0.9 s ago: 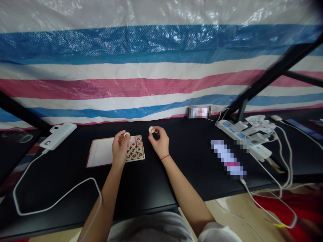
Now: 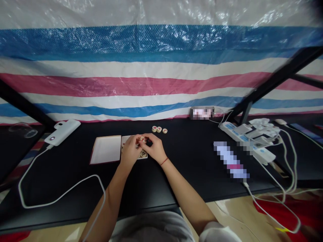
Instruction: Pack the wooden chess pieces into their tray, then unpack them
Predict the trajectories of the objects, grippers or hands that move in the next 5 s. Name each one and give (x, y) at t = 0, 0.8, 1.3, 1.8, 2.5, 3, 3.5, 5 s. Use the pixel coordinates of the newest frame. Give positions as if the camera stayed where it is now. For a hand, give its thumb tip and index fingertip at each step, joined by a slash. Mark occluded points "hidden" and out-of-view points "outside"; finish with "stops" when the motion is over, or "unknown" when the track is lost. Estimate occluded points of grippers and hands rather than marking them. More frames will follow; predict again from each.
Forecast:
round wooden chess piece: (143, 139) (164, 129) stops
round wooden chess piece: hidden hidden hidden (141, 135) (136, 133) (137, 134) (145, 139) (167, 130)
left hand: (141, 142)/(142, 138) (140, 140)/(140, 133) (140, 137)/(138, 140) (141, 136)/(140, 135) (138, 135)/(134, 132) (140, 137)/(136, 132) (143, 142)/(144, 138) (124, 142)/(125, 145)
right hand: (140, 142)/(140, 138) (164, 132)/(164, 130) (146, 137)/(145, 136) (144, 139)/(143, 134) (165, 130)/(166, 127) (167, 132)/(167, 132) (141, 143)/(141, 138) (143, 140)/(141, 141)

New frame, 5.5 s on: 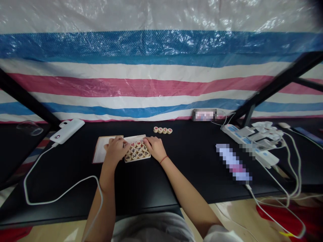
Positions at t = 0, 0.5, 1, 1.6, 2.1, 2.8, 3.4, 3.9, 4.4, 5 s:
round wooden chess piece: hidden (142, 139) (155, 137) hidden hidden hidden hidden hidden hidden hidden
round wooden chess piece: hidden (134, 138) (131, 133) (149, 138) (157, 134) stops
round wooden chess piece: hidden hidden hidden hidden hidden hidden (142, 141) (162, 136) (162, 137) hidden
round wooden chess piece: hidden hidden hidden hidden hidden hidden (138, 138) (131, 134) (146, 142) (163, 135)
left hand: (128, 144)/(127, 147) (136, 139)/(135, 135) (134, 135)/(131, 130) (145, 143)/(145, 137) (137, 139)/(137, 132) (134, 143)/(133, 146) (140, 138)/(140, 140) (135, 136)/(131, 130) (145, 145)/(147, 141) (140, 141)/(141, 135)
right hand: (145, 140)/(144, 140) (144, 142)/(143, 138) (154, 137)/(155, 137) (148, 139)/(147, 134) (156, 138)/(156, 136) (140, 143)/(142, 138) (142, 145)/(141, 140) (163, 138)/(163, 136) (145, 144)/(145, 139) (162, 138)/(163, 136)

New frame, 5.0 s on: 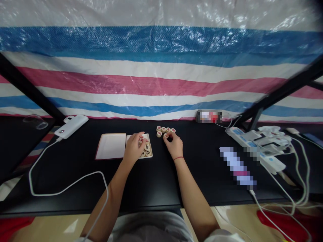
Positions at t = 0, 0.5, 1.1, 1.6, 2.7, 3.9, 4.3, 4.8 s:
round wooden chess piece: hidden hidden hidden (146, 137) (157, 137) (169, 135) stops
round wooden chess piece: hidden hidden hidden hidden hidden hidden (149, 139) (142, 135)
left hand: (143, 139)/(144, 133) (138, 139)/(140, 138) (141, 142)/(141, 144) (147, 137)/(147, 137) (150, 143)/(151, 136) (146, 142)/(144, 144) (148, 139)/(147, 137) (144, 137)/(143, 132)
right hand: (165, 137)/(166, 136) (164, 136)/(166, 135) (145, 143)/(145, 139) (149, 142)/(148, 138) (158, 139)/(158, 136) (150, 142)/(148, 139) (151, 144)/(149, 138) (173, 136)/(176, 131)

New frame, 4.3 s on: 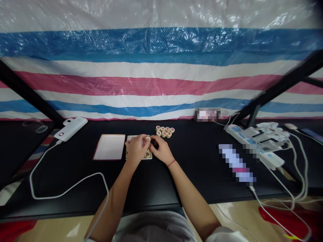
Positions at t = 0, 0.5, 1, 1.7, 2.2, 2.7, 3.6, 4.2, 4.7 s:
round wooden chess piece: (148, 138) (141, 135) (151, 140) (175, 135) stops
round wooden chess piece: hidden hidden hidden hidden hidden hidden hidden (129, 141) (144, 145)
left hand: (147, 139)/(146, 137) (143, 137)/(142, 133) (150, 143)/(150, 138) (147, 141)/(148, 135) (139, 137)/(141, 134) (131, 144)/(130, 148) (137, 140)/(135, 144) (127, 134)/(130, 139) (145, 149)/(146, 141)
right hand: (150, 144)/(148, 138) (172, 135)/(175, 130) (157, 139)/(157, 136) (173, 137)/(177, 133) (172, 135)/(174, 133) (146, 140)/(148, 147) (139, 149)/(140, 142) (160, 143)/(160, 142) (148, 147)/(149, 142)

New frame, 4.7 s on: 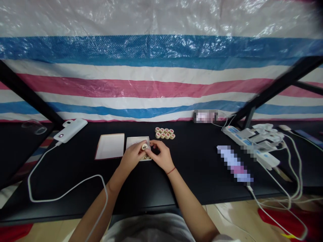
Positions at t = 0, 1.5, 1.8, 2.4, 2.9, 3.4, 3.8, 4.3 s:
round wooden chess piece: (144, 146) (158, 140) stops
round wooden chess piece: hidden hidden hidden hidden (146, 150) (165, 142) (164, 142) hidden
round wooden chess piece: hidden hidden hidden hidden hidden (137, 139) (148, 147) (165, 141)
left hand: (145, 150)/(146, 142) (132, 142)/(134, 139) (133, 146)/(133, 148) (137, 149)/(135, 151) (144, 146)/(143, 147) (139, 143)/(136, 137) (147, 151)/(148, 146) (140, 146)/(140, 144)
right hand: (148, 149)/(149, 143) (160, 143)/(159, 141) (147, 148)/(147, 143) (144, 149)/(146, 147) (142, 153)/(142, 147) (165, 143)/(165, 143) (148, 149)/(149, 146) (164, 143)/(165, 142)

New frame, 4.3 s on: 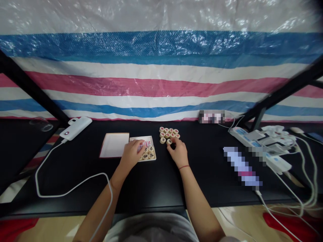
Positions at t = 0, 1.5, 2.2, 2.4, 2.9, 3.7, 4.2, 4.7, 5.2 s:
round wooden chess piece: hidden (138, 138) (159, 145) (175, 141) stops
round wooden chess piece: hidden hidden hidden hidden hidden hidden (146, 141) (153, 147) (181, 139)
left hand: (144, 145)/(145, 143) (141, 140)/(139, 134) (154, 151)/(154, 145) (152, 149)/(150, 139) (148, 147)/(149, 141) (151, 149)/(150, 149) (148, 143)/(145, 141) (153, 150)/(151, 145) (153, 150)/(151, 142)
right hand: (168, 143)/(169, 141) (177, 141)/(178, 135) (160, 147)/(159, 143) (175, 143)/(176, 138) (173, 143)/(174, 141) (158, 147)/(155, 142) (175, 141)/(176, 138) (176, 142)/(174, 140) (180, 140)/(182, 136)

